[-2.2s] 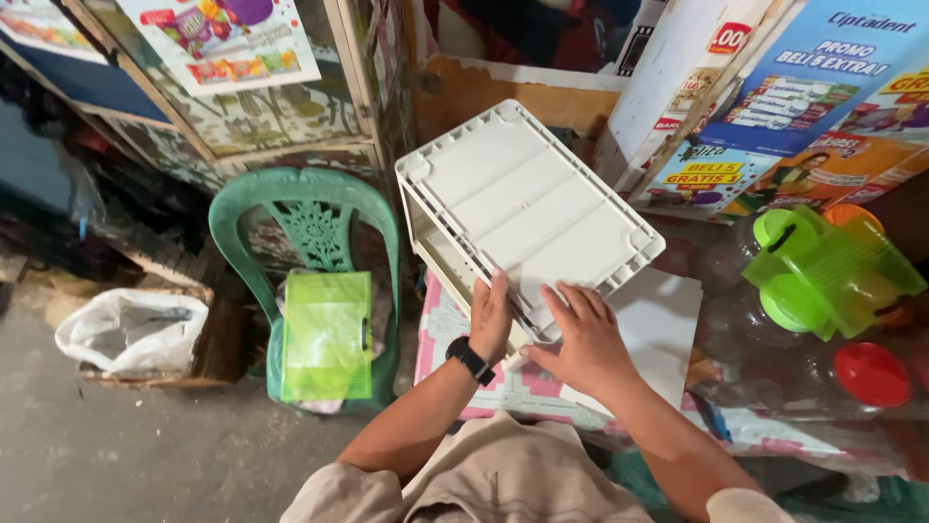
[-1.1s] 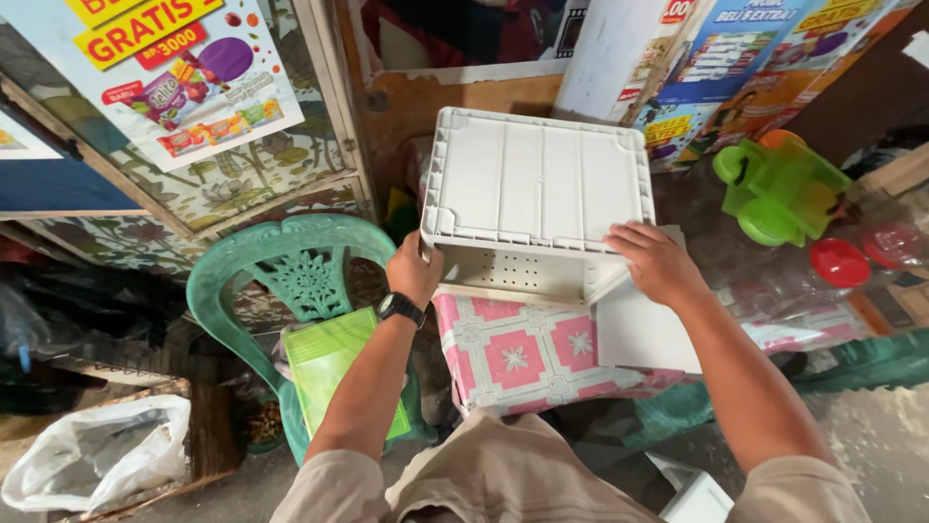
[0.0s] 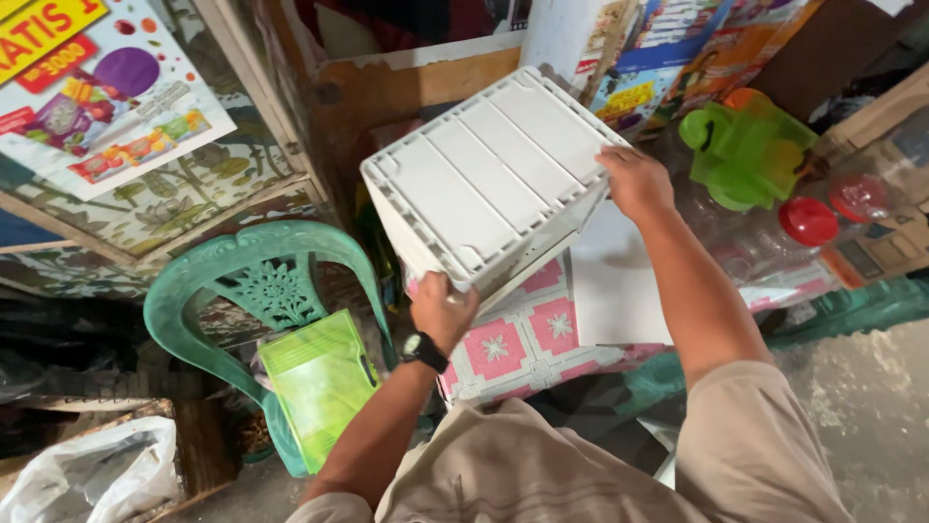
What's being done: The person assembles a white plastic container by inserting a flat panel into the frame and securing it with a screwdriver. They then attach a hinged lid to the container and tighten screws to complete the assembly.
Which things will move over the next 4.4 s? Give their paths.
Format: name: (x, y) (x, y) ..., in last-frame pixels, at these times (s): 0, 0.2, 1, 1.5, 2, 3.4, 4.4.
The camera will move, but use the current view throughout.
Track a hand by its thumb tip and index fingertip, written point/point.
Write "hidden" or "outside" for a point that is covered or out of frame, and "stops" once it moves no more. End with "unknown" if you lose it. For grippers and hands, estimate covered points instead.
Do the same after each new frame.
white plastic container: (491, 189) (498, 192) (504, 183) (504, 181) (506, 179) (513, 217) (507, 192)
left hand: (471, 285)/(449, 286) (481, 288)/(459, 284) (493, 276)/(431, 241) (492, 276)/(432, 241) (492, 278)/(433, 239) (391, 161)/(359, 103) (373, 151)/(353, 96)
right hand: (616, 174)/(599, 156) (608, 197)/(607, 160) (508, 232)/(499, 233) (508, 235)/(505, 232) (503, 234)/(496, 235) (573, 104)/(538, 111) (560, 65)/(518, 88)

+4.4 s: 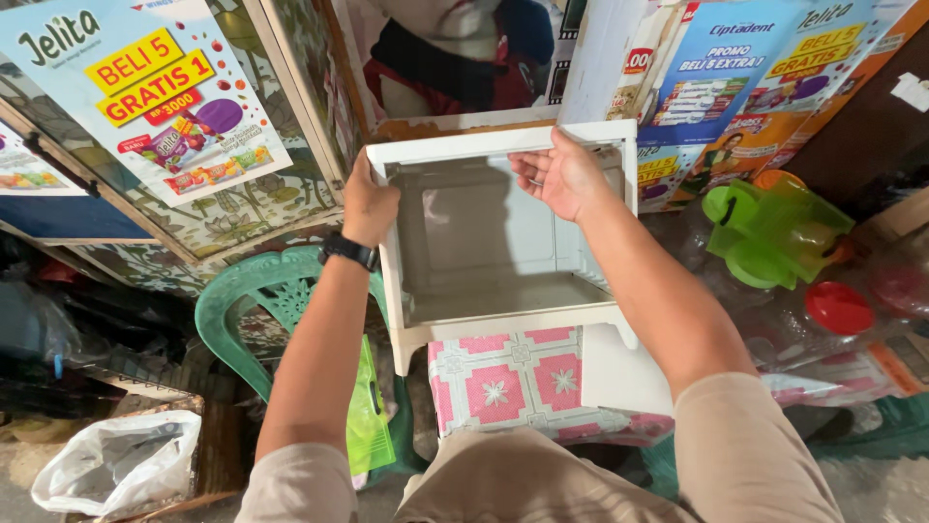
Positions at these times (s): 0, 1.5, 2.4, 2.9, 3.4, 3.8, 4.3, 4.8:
white plastic container: (504, 232) (516, 231) (524, 236) (530, 237) (529, 238) (538, 241) stops
flat white panel: (621, 370) (635, 328) (646, 311) (659, 264) (645, 249) (637, 252) (640, 255) (667, 262)
left hand: (389, 187)/(379, 142) (533, 320)/(524, 305) (533, 324)/(526, 307) (535, 325)/(530, 307) (537, 327)/(531, 307) (577, 327)/(580, 310) (605, 339)/(604, 311) (519, 339)/(509, 318)
right hand: (557, 128)/(521, 145) (634, 348)/(659, 320) (669, 332)/(679, 313) (670, 264)/(670, 246) (668, 240)/(660, 228) (665, 243)/(660, 219) (666, 261)/(662, 233) (629, 284)/(629, 273)

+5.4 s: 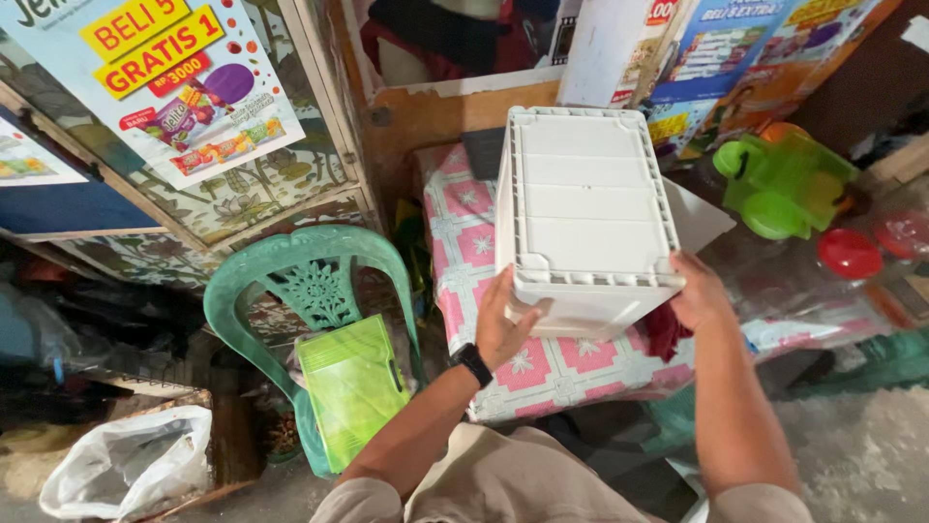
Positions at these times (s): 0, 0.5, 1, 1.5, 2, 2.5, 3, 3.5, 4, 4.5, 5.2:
white plastic container: (585, 215) (577, 220) (577, 221) (597, 213) (614, 210) (629, 217) (655, 213) (648, 212) (658, 214) (649, 214) (645, 219)
left hand: (536, 312)/(508, 264) (542, 308)/(516, 267) (532, 295)/(510, 258) (570, 288)/(566, 266) (652, 288)/(647, 283) (664, 296)/(656, 295) (668, 296)/(658, 290) (671, 298)/(654, 291) (673, 299)/(661, 290) stops
right hand: (675, 255)/(662, 249) (689, 248)/(679, 243) (705, 247)/(683, 255) (700, 251)/(678, 251) (653, 295)/(652, 274) (647, 302)/(647, 282) (657, 313)/(670, 283) (655, 304)/(660, 276) (659, 287)/(657, 275) (669, 301)/(667, 280) (663, 300)/(665, 286)

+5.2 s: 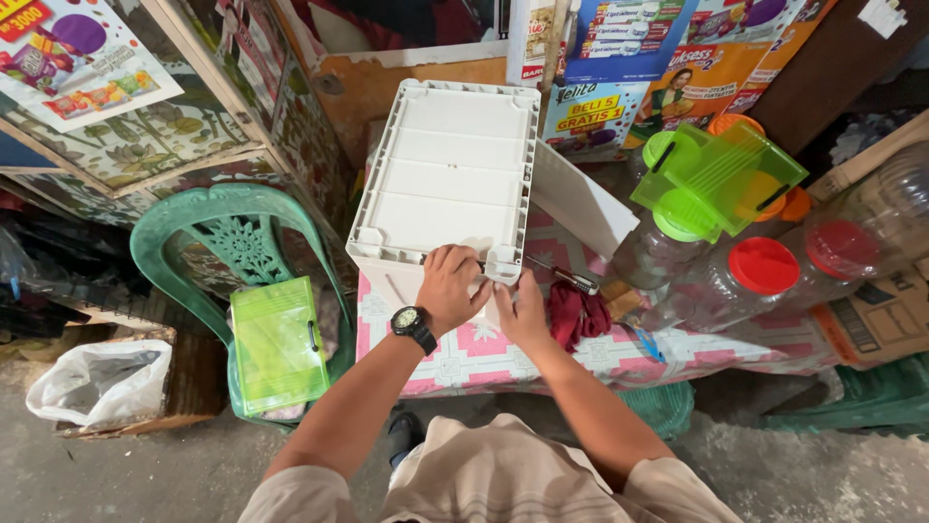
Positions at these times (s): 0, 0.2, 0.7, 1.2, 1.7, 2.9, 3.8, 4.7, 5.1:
left hand: (489, 283)/(477, 272) (489, 284)/(477, 278) (489, 280)/(476, 275) (492, 270)/(487, 266) (490, 274)/(485, 259) (477, 274)/(476, 256) (464, 306)/(450, 298) (474, 280)/(465, 274) (478, 281)/(467, 274)
right hand: (499, 286)/(506, 273) (497, 288)/(505, 275) (497, 285)/(501, 271) (511, 274)/(512, 257) (507, 271)/(509, 260) (548, 276)/(561, 262) (519, 156)/(528, 141) (558, 185)/(557, 190) (542, 282)/(548, 258)

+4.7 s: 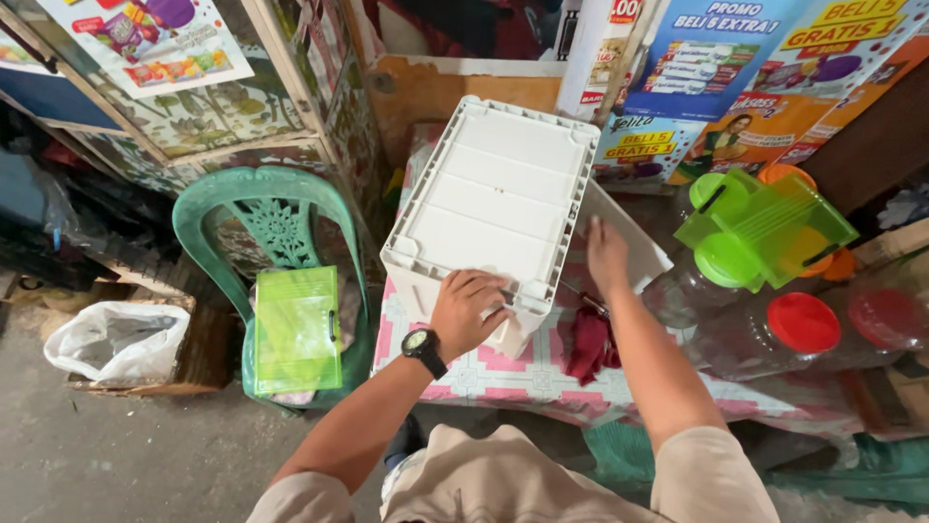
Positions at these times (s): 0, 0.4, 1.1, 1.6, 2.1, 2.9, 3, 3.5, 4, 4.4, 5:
white plastic container: (491, 218) (491, 221) (497, 223) (494, 227) (485, 230) (480, 235) stops
metal screwdriver tool: (589, 302) (589, 302) (606, 320) (610, 314) (540, 365) (511, 375) (511, 374) (511, 373) (504, 412) (498, 445) (497, 446)
left hand: (505, 312)/(498, 304) (509, 313)/(499, 304) (507, 316)/(501, 305) (510, 317)/(501, 307) (507, 329)/(502, 320) (505, 332)/(501, 323) (504, 332)/(500, 322) (507, 330)/(500, 322) stops
right hand: (596, 224)/(594, 228) (563, 317)/(573, 293) (568, 306)/(575, 295) (599, 311)/(602, 302) (538, 354)/(553, 334) (525, 345)/(547, 317) (524, 344)/(546, 317) (522, 340)/(542, 321) (523, 338)/(540, 321) (522, 337)/(543, 320) (518, 335)/(528, 321)

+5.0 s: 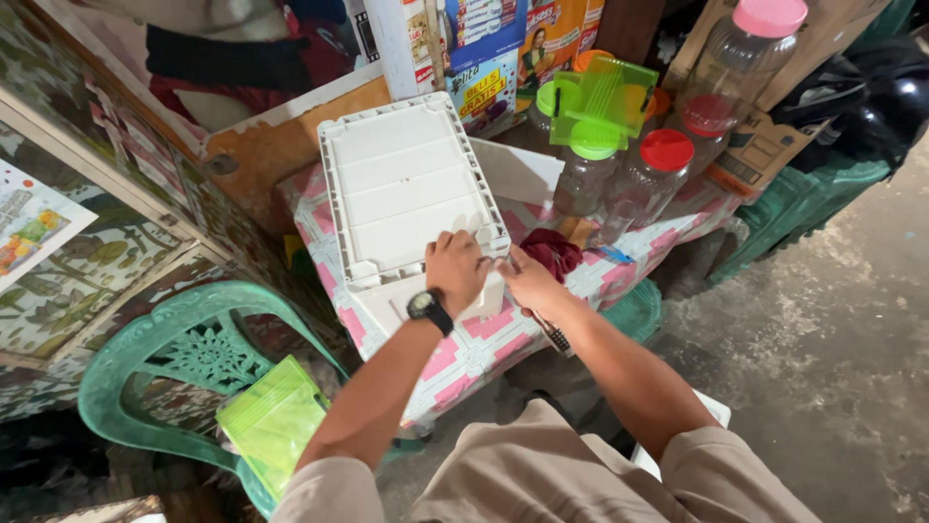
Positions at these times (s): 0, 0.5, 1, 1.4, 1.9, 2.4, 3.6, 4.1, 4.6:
white plastic container: (409, 209) (409, 201) (405, 199) (403, 200) (409, 198) (414, 193) (430, 198) (424, 207) (428, 208)
metal screwdriver tool: (547, 327) (540, 324) (531, 338) (529, 335) (530, 334) (538, 354) (538, 269) (437, 297) (454, 308)
left hand: (487, 261)/(478, 261) (509, 258)/(492, 248) (506, 262)/(496, 249) (480, 266)/(483, 253) (482, 263)/(488, 249) (509, 222)/(501, 212) (388, 290)/(384, 274) (404, 292)/(396, 278) (394, 296)/(385, 256)
right hand: (495, 263)/(494, 251) (495, 269)/(504, 264) (488, 270)/(496, 253) (482, 273)/(493, 253) (485, 267)/(497, 249) (506, 306)/(526, 281) (534, 258)/(534, 245) (429, 298)/(433, 292) (439, 286)/(435, 282)

